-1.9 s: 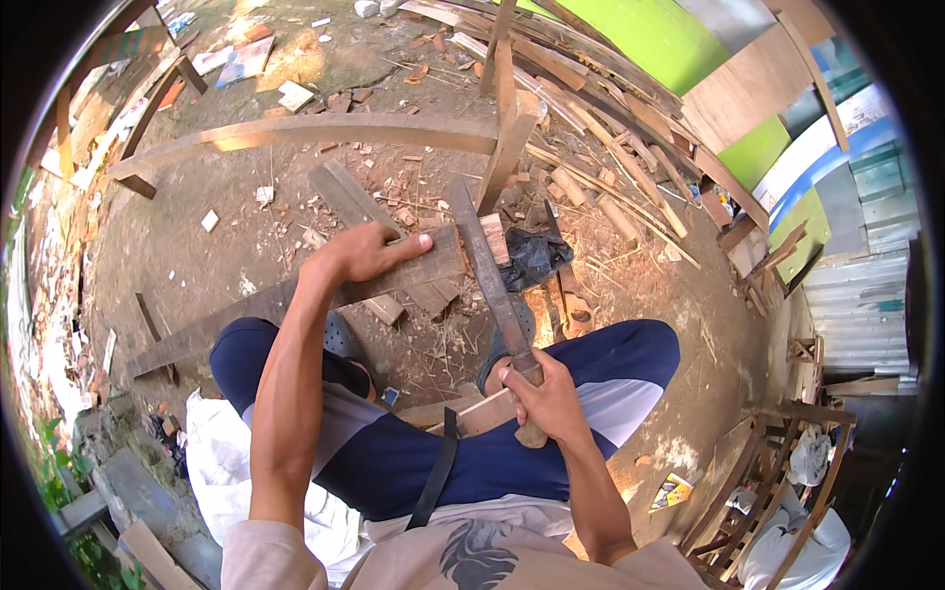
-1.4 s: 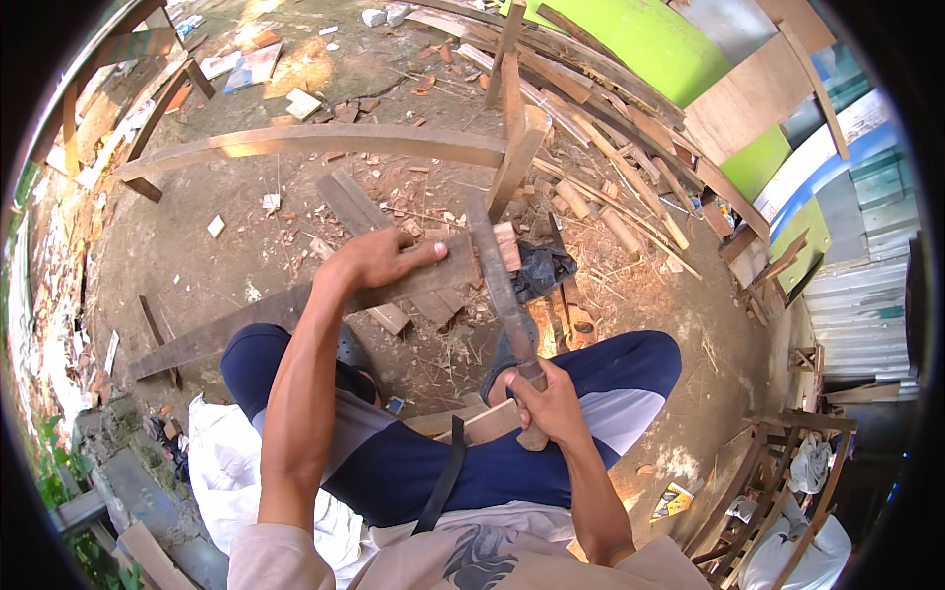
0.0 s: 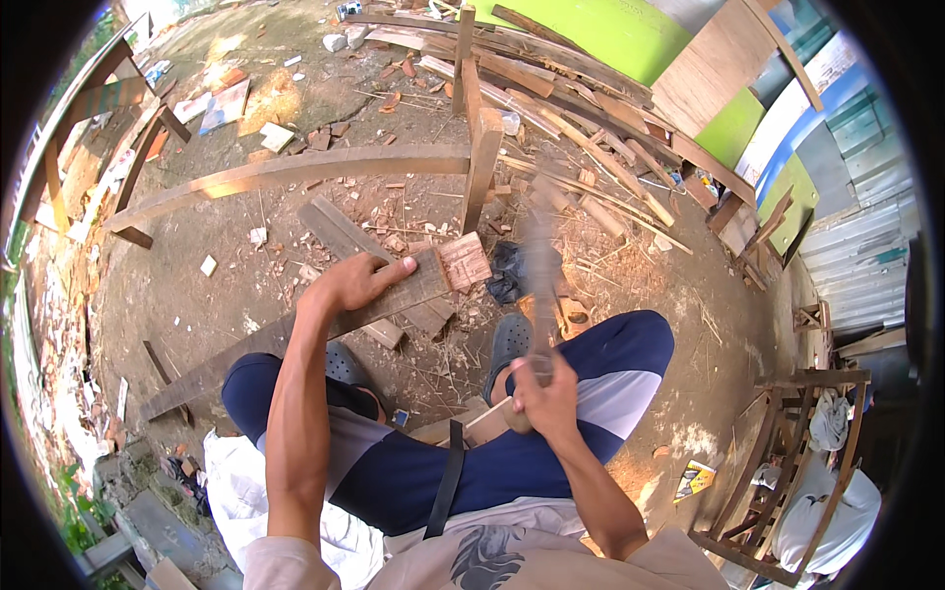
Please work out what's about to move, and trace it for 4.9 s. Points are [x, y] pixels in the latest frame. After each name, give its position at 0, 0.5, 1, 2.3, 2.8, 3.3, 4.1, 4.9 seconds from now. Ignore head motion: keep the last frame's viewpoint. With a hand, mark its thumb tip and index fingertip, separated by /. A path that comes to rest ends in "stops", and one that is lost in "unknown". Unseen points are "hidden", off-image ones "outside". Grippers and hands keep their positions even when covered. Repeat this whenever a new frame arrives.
machete with wooden handle: [543, 302] [486, 322] [507, 299] [486, 315] [589, 293] [519, 303] [481, 316] [545, 289]
right hand: [511, 369]/[515, 368] [493, 384]/[503, 383] [507, 368]/[513, 373] [501, 374]/[511, 376] [529, 353]/[529, 352] [509, 369]/[514, 371] [497, 371]/[504, 372] [502, 361]/[506, 365]

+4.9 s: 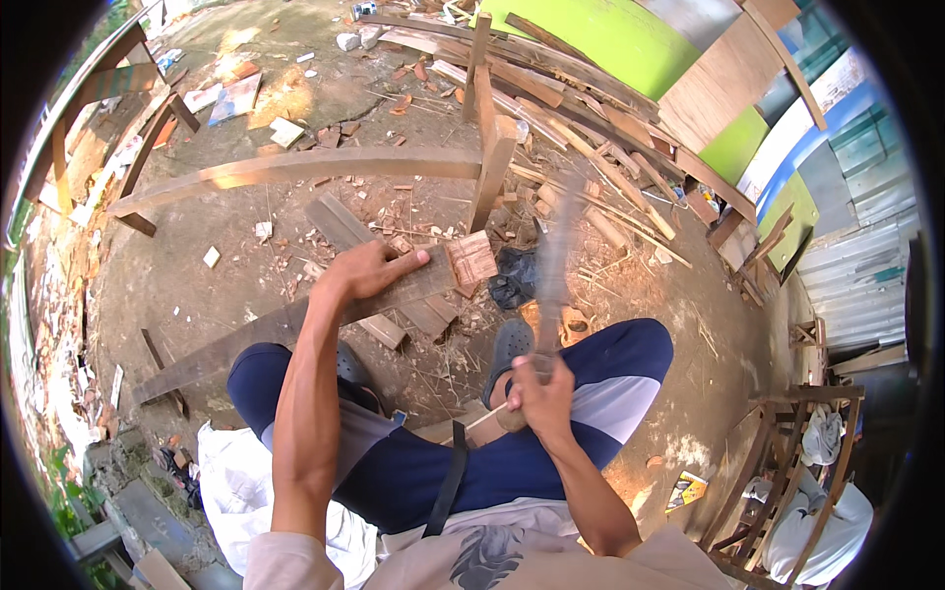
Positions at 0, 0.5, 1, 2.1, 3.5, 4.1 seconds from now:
machete with wooden handle: [551, 295] [537, 292] [503, 304] [510, 305] [482, 313] [513, 298]
left hand: [424, 256]/[391, 273] [424, 257]/[392, 271] [429, 257]/[394, 271] [432, 271]/[391, 280] [426, 277]/[388, 283] [416, 266]/[387, 274]
right hand: [507, 364]/[510, 368] [508, 360]/[511, 362] [499, 361]/[505, 366] [515, 364]/[519, 371] [494, 366]/[499, 368] [489, 357]/[491, 356]

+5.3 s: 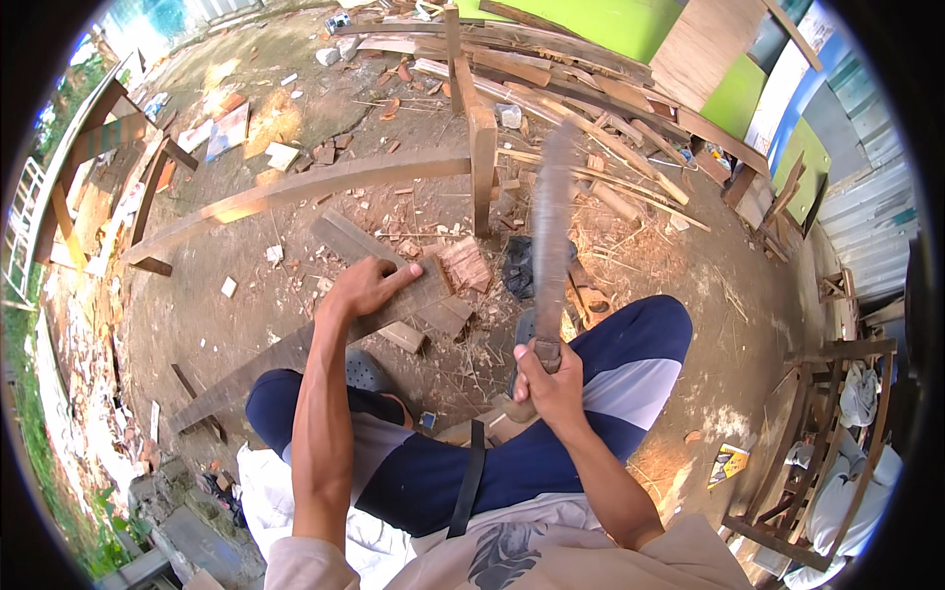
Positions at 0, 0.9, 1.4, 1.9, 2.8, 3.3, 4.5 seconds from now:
machete with wooden handle: [551, 280] [515, 287] [516, 293] [527, 279] [488, 304] [474, 306] [493, 265]
long dark wooden plank with notched end: [359, 327] [360, 325] [365, 323] [365, 324] [363, 323] [358, 329] [329, 364]
left hand: [420, 270]/[393, 283] [427, 267]/[395, 285] [432, 267]/[400, 286] [425, 267]/[394, 285] [422, 263]/[397, 278] [416, 269]/[392, 282] [453, 300]/[410, 310]
right hand: [509, 353]/[513, 358] [522, 369]/[526, 370] [504, 357]/[513, 363] [506, 340]/[513, 344] [487, 349]/[497, 350] [478, 365]/[486, 362] [473, 309]/[486, 305]

